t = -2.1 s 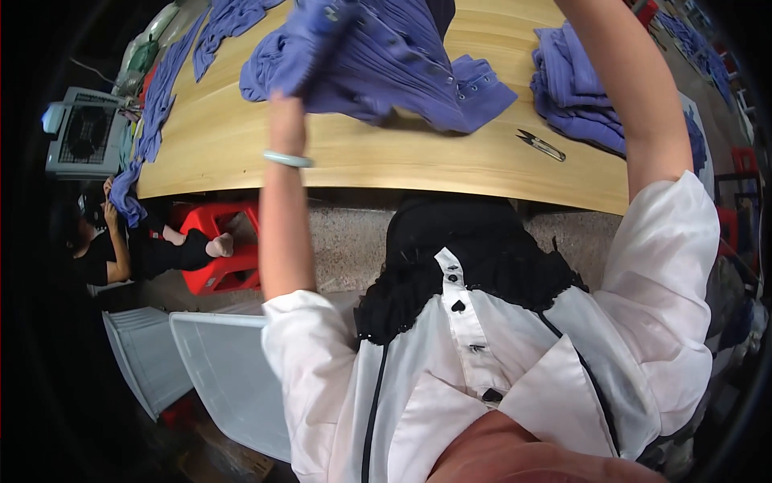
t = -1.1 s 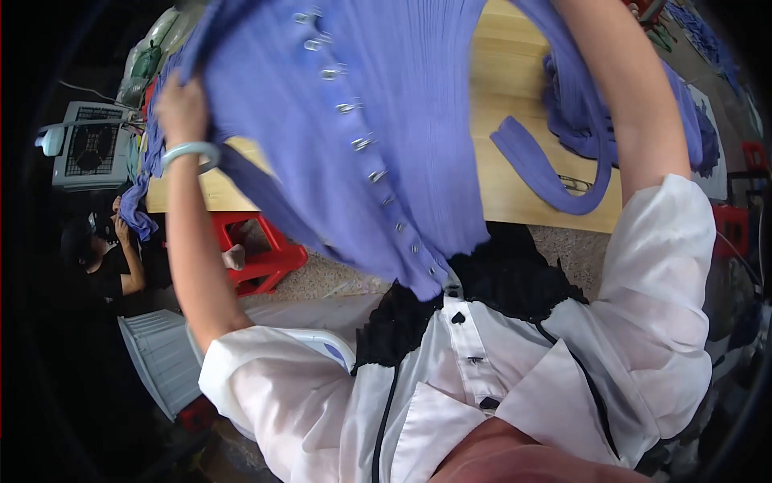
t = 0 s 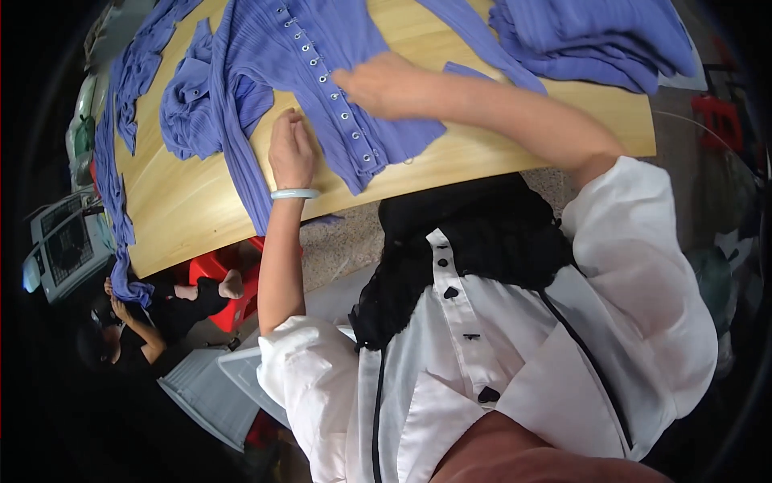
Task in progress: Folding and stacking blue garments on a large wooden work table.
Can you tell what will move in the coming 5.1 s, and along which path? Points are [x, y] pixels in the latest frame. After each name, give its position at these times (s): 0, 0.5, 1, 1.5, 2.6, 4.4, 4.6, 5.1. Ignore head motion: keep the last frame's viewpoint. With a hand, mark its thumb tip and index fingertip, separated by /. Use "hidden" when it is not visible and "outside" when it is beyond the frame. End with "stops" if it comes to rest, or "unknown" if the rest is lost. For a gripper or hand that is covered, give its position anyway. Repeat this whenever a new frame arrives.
blue ribbed long-sleeve cardigan: [332, 72] [313, 82] [321, 71] [327, 78] [319, 65] [376, 56] [369, 56] [362, 55]
left hand: [301, 121]/[300, 115] [297, 154]/[288, 138] [506, 113]/[492, 98] [464, 110]/[491, 99] [358, 143]/[337, 141] [354, 163]/[321, 148] [265, 225]/[249, 226] [264, 232]/[263, 238]
right hand: [353, 99]/[352, 82] [440, 89]/[437, 73] [535, 88]/[540, 73] [448, 39]/[417, 54] outside [418, 52]/[401, 37] [406, 77]/[390, 60] [337, 241]/[307, 201]

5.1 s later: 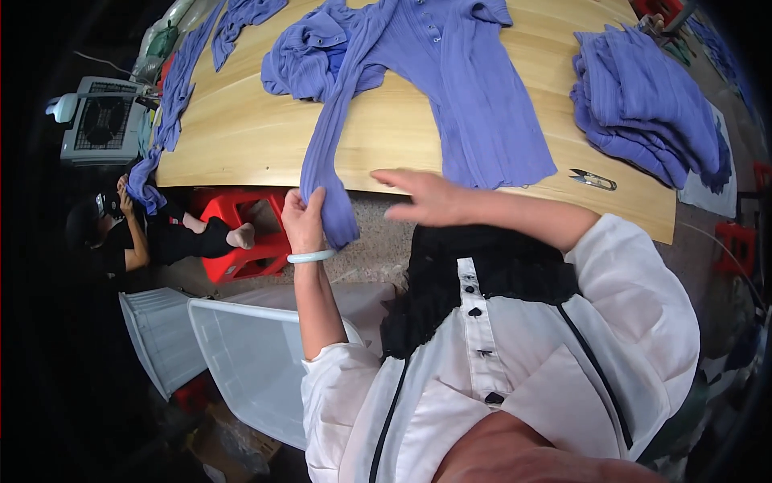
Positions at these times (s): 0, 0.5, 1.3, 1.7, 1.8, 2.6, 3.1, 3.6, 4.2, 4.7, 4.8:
blue ribbed long-sleeve cardigan: [468, 82] [471, 82] [450, 71] [448, 78] [449, 81] [461, 86] [458, 85] [458, 85] [460, 89] [456, 93] [455, 94]
left hand: [323, 185]/[319, 191] [357, 97]/[358, 106] [314, 15]/[323, 21] [373, 35]/[371, 50] [392, 47]/[388, 64] [434, 61]/[443, 73] [425, 61]/[437, 74] [421, 40]/[424, 45] [420, 105]/[395, 96] [431, 157]/[423, 135] [440, 156]/[433, 132]
right hand: [394, 216]/[382, 173] [400, 219]/[379, 207] [491, 98]/[475, 95] [475, 109]/[465, 109] [469, 106]/[462, 106] [464, 107]/[462, 95] [463, 93]/[452, 104] [463, 107]/[457, 108] [489, 132]/[495, 105] [484, 144]/[475, 129] [479, 145]/[468, 130]

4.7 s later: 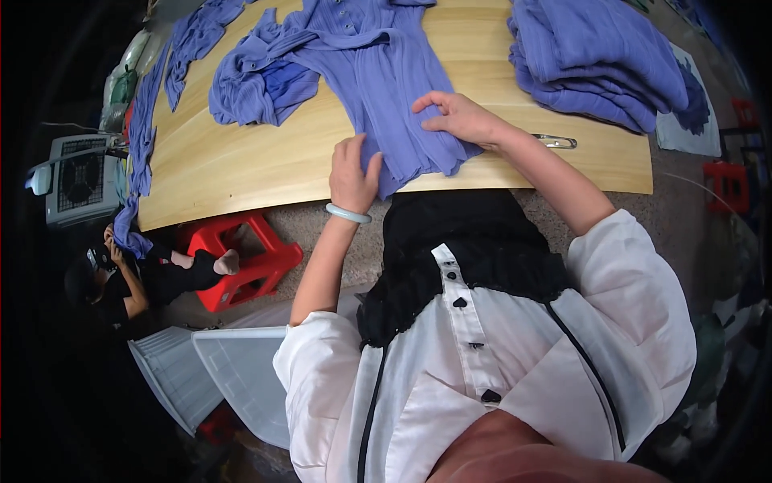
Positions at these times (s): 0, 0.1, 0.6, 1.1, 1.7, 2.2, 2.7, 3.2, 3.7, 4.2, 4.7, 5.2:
blue ribbed long-sleeve cardigan: [386, 85] [384, 86] [382, 82] [394, 80] [376, 75] [361, 79] [384, 85] [383, 85] [376, 74] [390, 128] [389, 104] [395, 89]
left hand: [375, 154]/[363, 134] [382, 151]/[370, 129] [404, 131]/[406, 132] [391, 86]/[392, 61] [427, 121]/[409, 88] [409, 85]/[413, 88] [351, 153]/[351, 123] [357, 146]/[364, 121] [362, 137]/[375, 118] [366, 216]/[381, 198] [315, 84]/[326, 83] [347, 96]/[349, 103]
right hand: [424, 129]/[414, 116] [417, 131]/[405, 119] [442, 161]/[426, 156] [510, 161]/[487, 149] [392, 44]/[372, 46] [351, 11]/[342, 7] [443, 88]/[418, 70] [456, 103]/[423, 98] [437, 99]/[419, 92] [466, 167]/[443, 154] [426, 47]/[413, 43] [424, 73]/[430, 55]

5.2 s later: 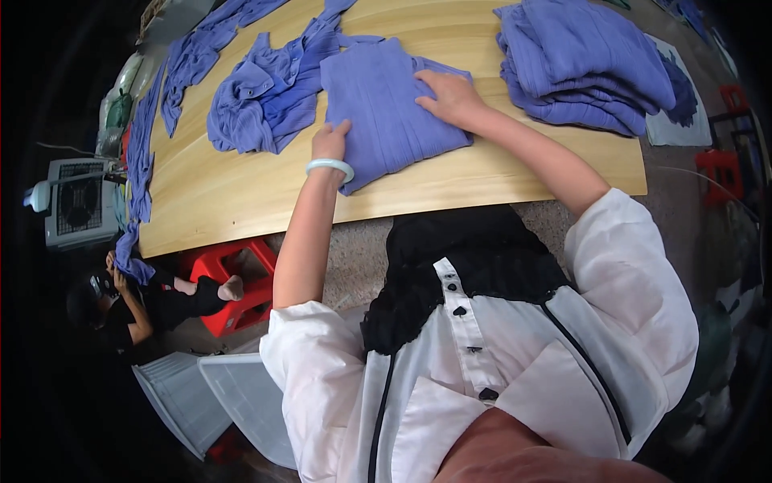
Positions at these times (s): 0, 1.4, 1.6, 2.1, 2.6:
blue ribbed long-sleeve cardigan: [392, 111] outside [648, 5] [610, 34] [598, 30]

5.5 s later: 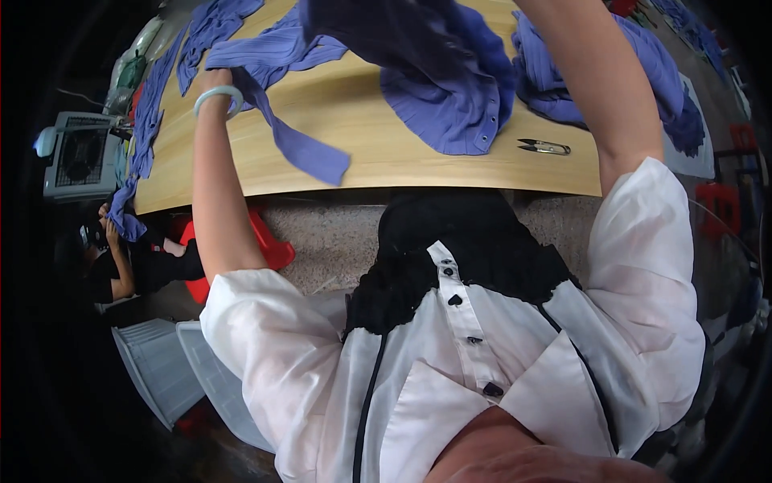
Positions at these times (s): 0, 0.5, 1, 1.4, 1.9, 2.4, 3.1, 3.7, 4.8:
blue ribbed long-sleeve cardigan: [428, 66] [469, 52] [409, 55] [401, 71] [395, 92] [402, 90] [381, 99] [400, 93] [387, 70]
left hand: [224, 58]/[215, 54] [497, 109]/[473, 81] [315, 60]/[315, 45] [327, 94]/[326, 96] [348, 63]/[350, 56] [361, 107]/[358, 91] [256, 118]/[237, 114] [426, 48]/[416, 33] outside

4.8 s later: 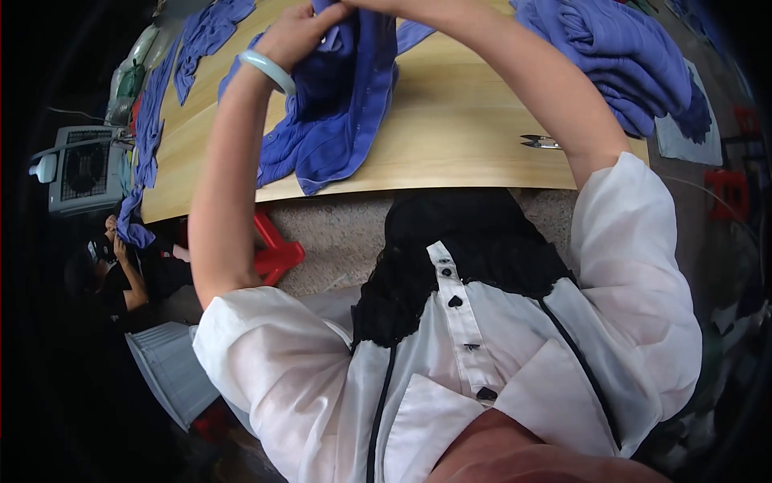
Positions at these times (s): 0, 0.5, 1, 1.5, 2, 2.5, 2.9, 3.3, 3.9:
blue ribbed long-sleeve cardigan: [338, 97] [341, 87] [344, 74] [281, 69] [364, 115] [346, 119] [372, 103] [380, 91] [369, 92]
right hand: outside [345, 59]/outside [380, 137]/[376, 72] outside [432, 65]/[418, 48] [394, 52]/[388, 42] [424, 112]/[421, 106] [405, 141]/[403, 137] [390, 97]/[394, 100]

